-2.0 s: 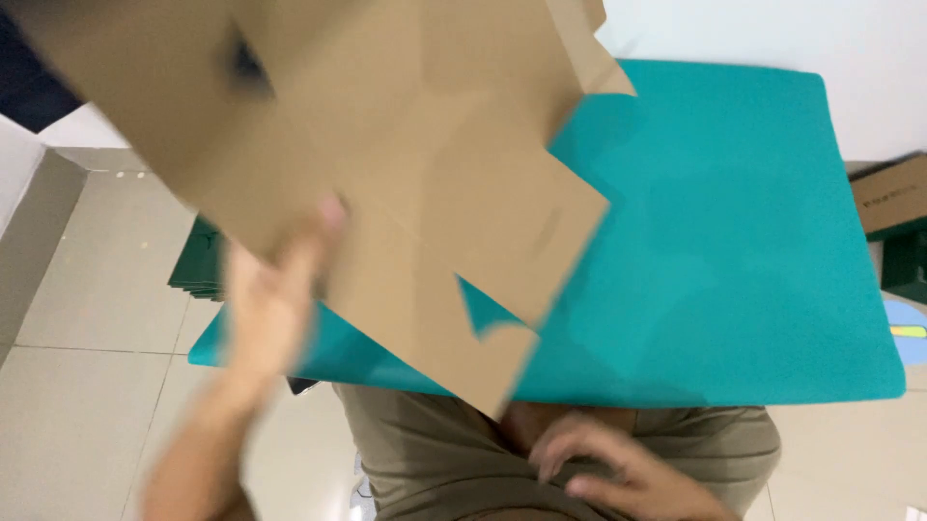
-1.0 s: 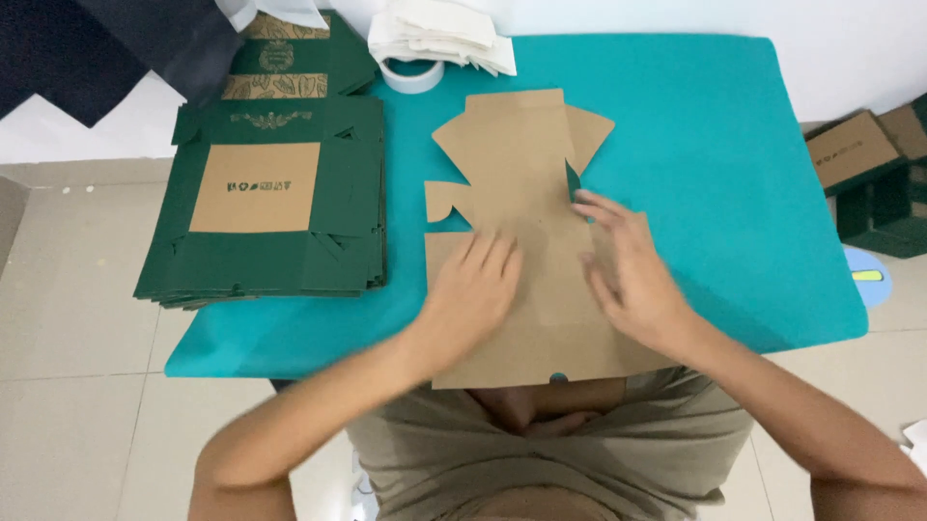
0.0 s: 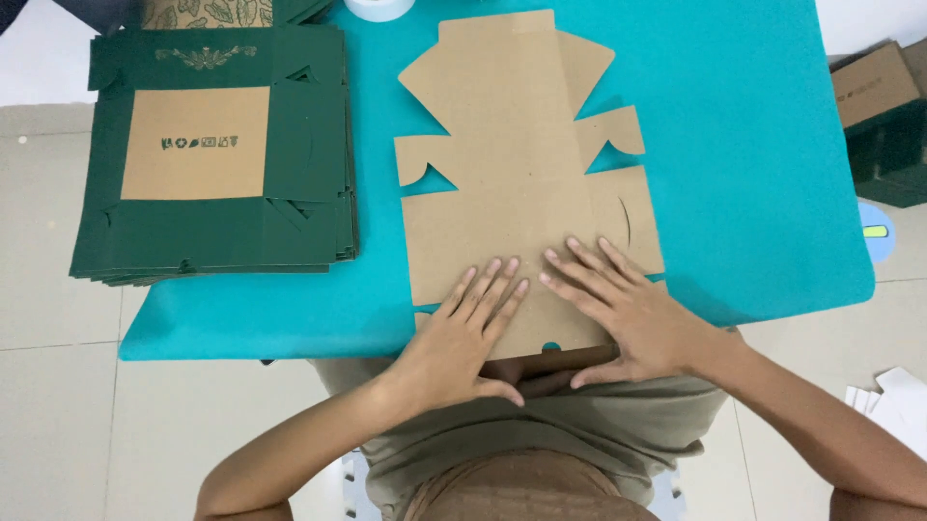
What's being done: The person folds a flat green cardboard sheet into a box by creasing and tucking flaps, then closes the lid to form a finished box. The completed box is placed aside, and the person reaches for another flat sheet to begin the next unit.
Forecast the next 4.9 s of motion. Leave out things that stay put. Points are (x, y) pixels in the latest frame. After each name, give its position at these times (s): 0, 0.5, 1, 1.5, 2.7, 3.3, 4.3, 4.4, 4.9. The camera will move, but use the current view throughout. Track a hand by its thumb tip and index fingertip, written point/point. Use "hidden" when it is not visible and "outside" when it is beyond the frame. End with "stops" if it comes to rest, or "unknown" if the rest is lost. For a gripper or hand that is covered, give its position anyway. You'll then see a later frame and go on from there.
green and brown die-cut cardboard box sheet: (524, 195) (526, 201) (526, 193) (522, 190) (526, 195) (533, 196) (517, 185) (526, 170) (518, 155)
left hand: (530, 405)/(529, 283) (486, 348)/(498, 315) (484, 281)/(490, 259) (487, 286)/(468, 255) (530, 346)/(508, 273) (524, 343)/(491, 266) (442, 219)/(460, 224) (459, 187)/(457, 193) (456, 150)/(459, 125)
right hand: (566, 387)/(538, 276) (587, 340)/(552, 308) (573, 282)/(551, 258) (556, 272)/(560, 249) (530, 339)/(552, 265) (556, 349)/(574, 279) (633, 232)/(602, 208) (616, 198)/(609, 179) (567, 142)/(578, 134)

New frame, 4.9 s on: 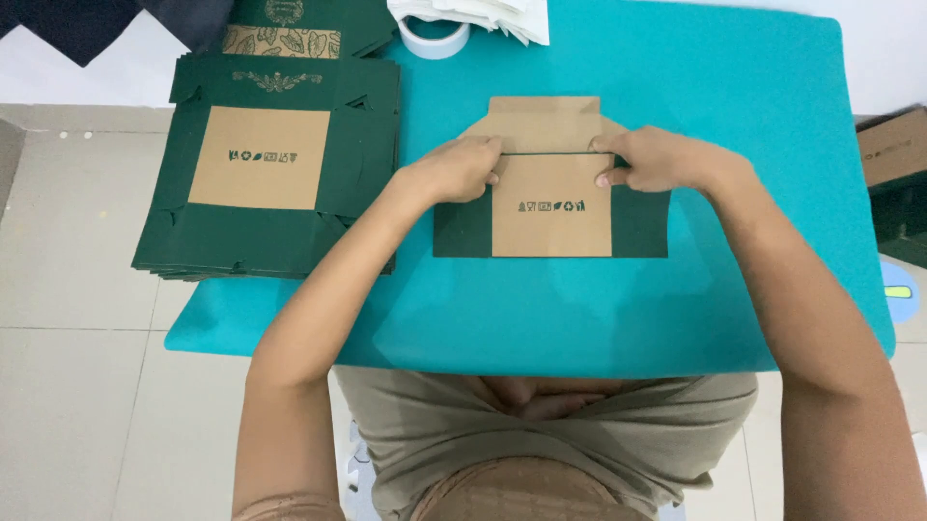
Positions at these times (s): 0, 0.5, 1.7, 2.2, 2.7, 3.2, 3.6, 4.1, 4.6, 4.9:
green and brown die-cut cardboard box sheet: (550, 188) (549, 189) (542, 209) (536, 211) (539, 211) (532, 209) (532, 208) (535, 210) (534, 208) (529, 202)
left hand: (492, 180)/(497, 157) (521, 211)/(521, 171) (546, 200)/(535, 163) (566, 216)/(559, 163) (567, 212)/(563, 161) (567, 213)/(561, 161) (567, 215)/(561, 164) (569, 214)/(562, 163) (574, 212)/(545, 174) (566, 210)/(548, 175)
right hand: (598, 180)/(608, 173) (593, 191)/(586, 164) (567, 254)/(588, 212) (539, 285)/(566, 246) (634, 204)/(635, 158) (618, 206)/(599, 164) (602, 227)/(589, 187) (596, 259)/(592, 217) (598, 289)/(584, 256) (601, 288)/(587, 257)

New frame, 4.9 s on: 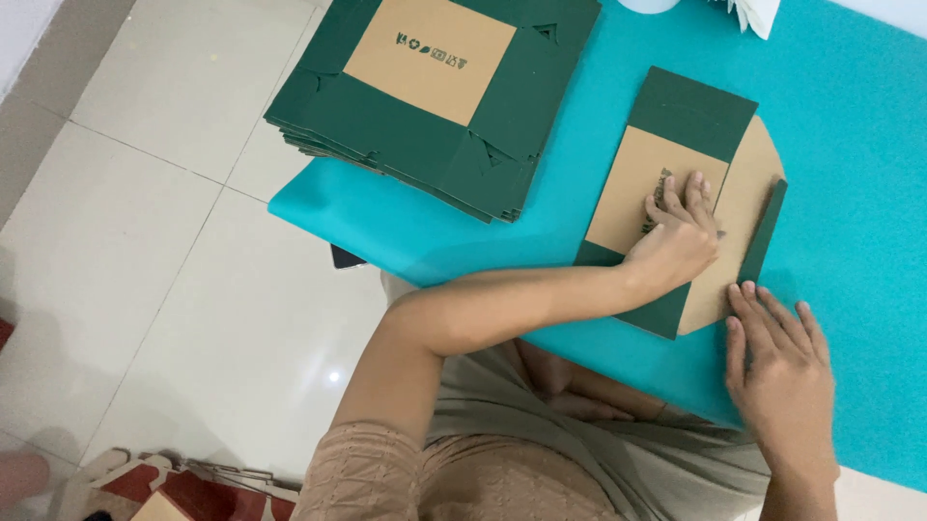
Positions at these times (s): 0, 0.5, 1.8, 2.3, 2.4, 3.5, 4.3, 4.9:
green and brown die-cut cardboard box sheet: (681, 205) (681, 203) (687, 215) (693, 207) (691, 208) (702, 221) (687, 213) (673, 213)
left hand: (708, 229)/(711, 185) (709, 229)/(711, 183) (733, 226)/(705, 147) (645, 148)/(638, 88) (615, 153)/(603, 94) (639, 249)/(646, 204) (716, 346)/(722, 295) (755, 375)/(762, 308)
right hand: (735, 325)/(731, 287) (747, 331)/(738, 300) (778, 259)/(799, 242) (817, 271)/(838, 259) (836, 278)/(856, 267) (826, 316)/(827, 298) (791, 351)/(783, 314) (793, 307)/(834, 289)

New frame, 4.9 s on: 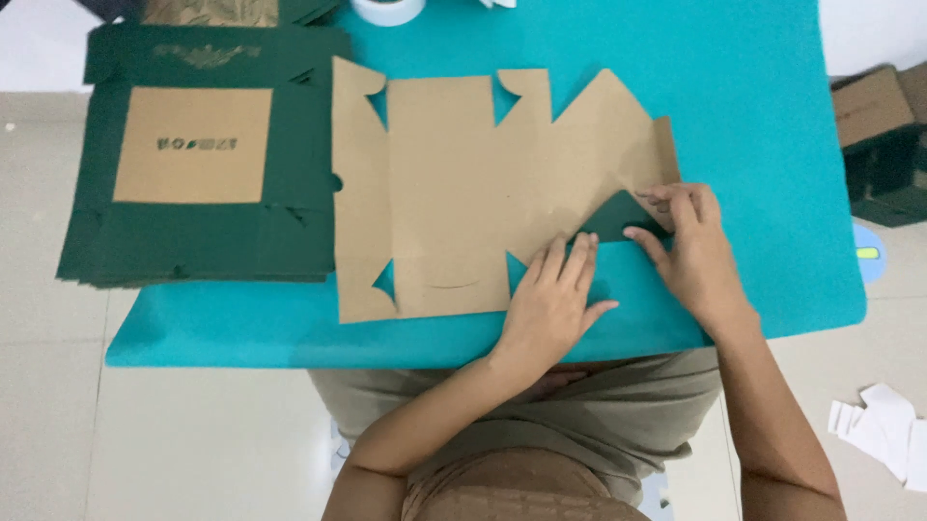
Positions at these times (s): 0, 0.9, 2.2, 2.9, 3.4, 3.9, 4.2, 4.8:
green and brown die-cut cardboard box sheet: (495, 191) (499, 197) (503, 178) (498, 178) (497, 170) (499, 165) stops
left hand: (619, 306)/(599, 244) (593, 301)/(588, 249) (588, 292)/(554, 235) (478, 302)/(464, 247) (448, 217)/(442, 209) (504, 299)/(482, 247) (528, 303)/(492, 247) (488, 293)/(429, 238)
right hand: (629, 231)/(650, 201) (634, 265)/(638, 231) (586, 277)/(564, 258) (548, 277)/(550, 247) (539, 284)/(503, 251) stops

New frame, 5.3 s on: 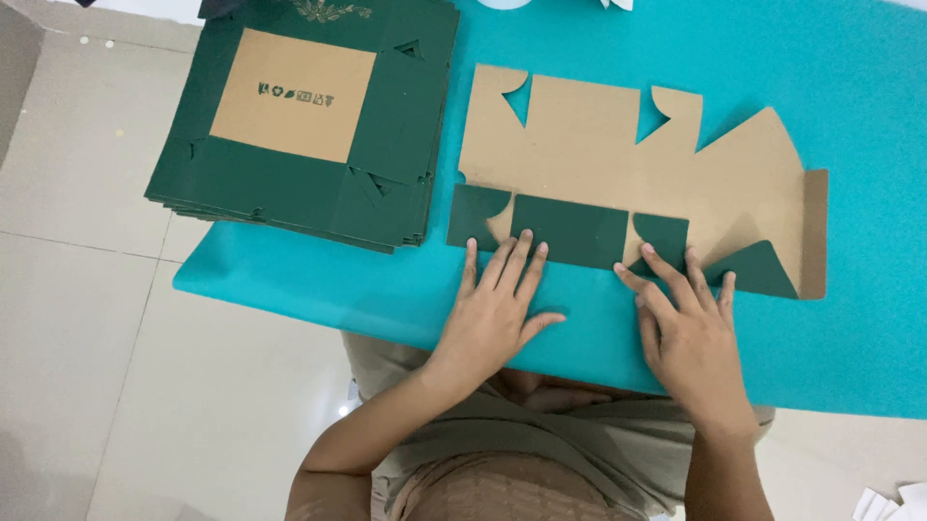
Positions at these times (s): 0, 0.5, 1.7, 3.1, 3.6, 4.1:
green and brown die-cut cardboard box sheet: (634, 185) (631, 186) (631, 187) (692, 215) (690, 210) (690, 236)
left hand: (565, 320)/(543, 250) (546, 317)/(522, 241) (541, 315)/(481, 234) (625, 212)/(643, 173) (647, 384)/(645, 373) (510, 235)/(516, 233)
right hand: (642, 303)/(610, 274) (636, 306)/(617, 275) (637, 306)/(618, 275) (716, 405)/(708, 360) (754, 248)/(727, 223) (643, 328)/(642, 289)

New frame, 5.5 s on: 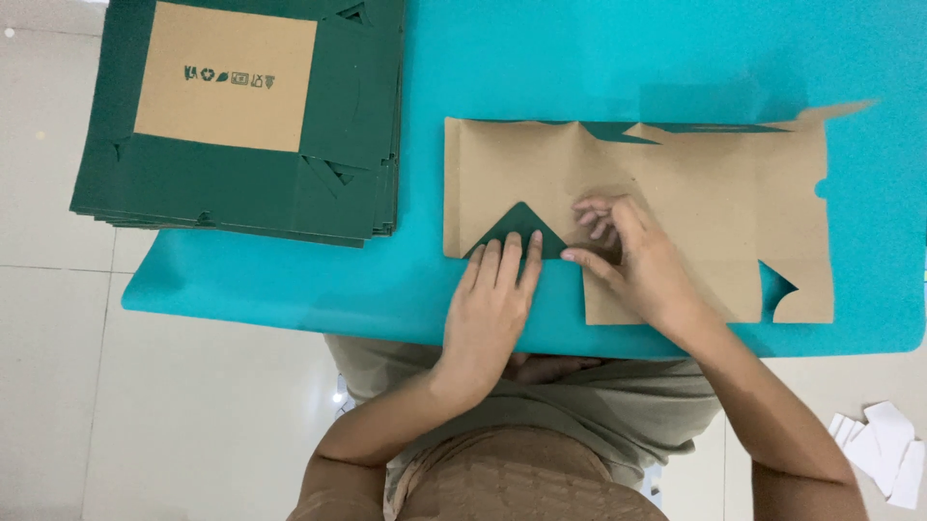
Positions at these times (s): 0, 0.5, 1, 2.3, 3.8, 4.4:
left hand: (524, 275)/(537, 244) (553, 310)/(570, 253) (516, 302)/(510, 239) (581, 304)/(596, 257) (626, 335)/(646, 298) (639, 311)/(655, 271)
right hand: (567, 252)/(585, 219) (579, 259)/(596, 217) (597, 275)/(612, 237) (627, 281)/(629, 240) (686, 341)/(703, 271) (803, 272)/(782, 238)

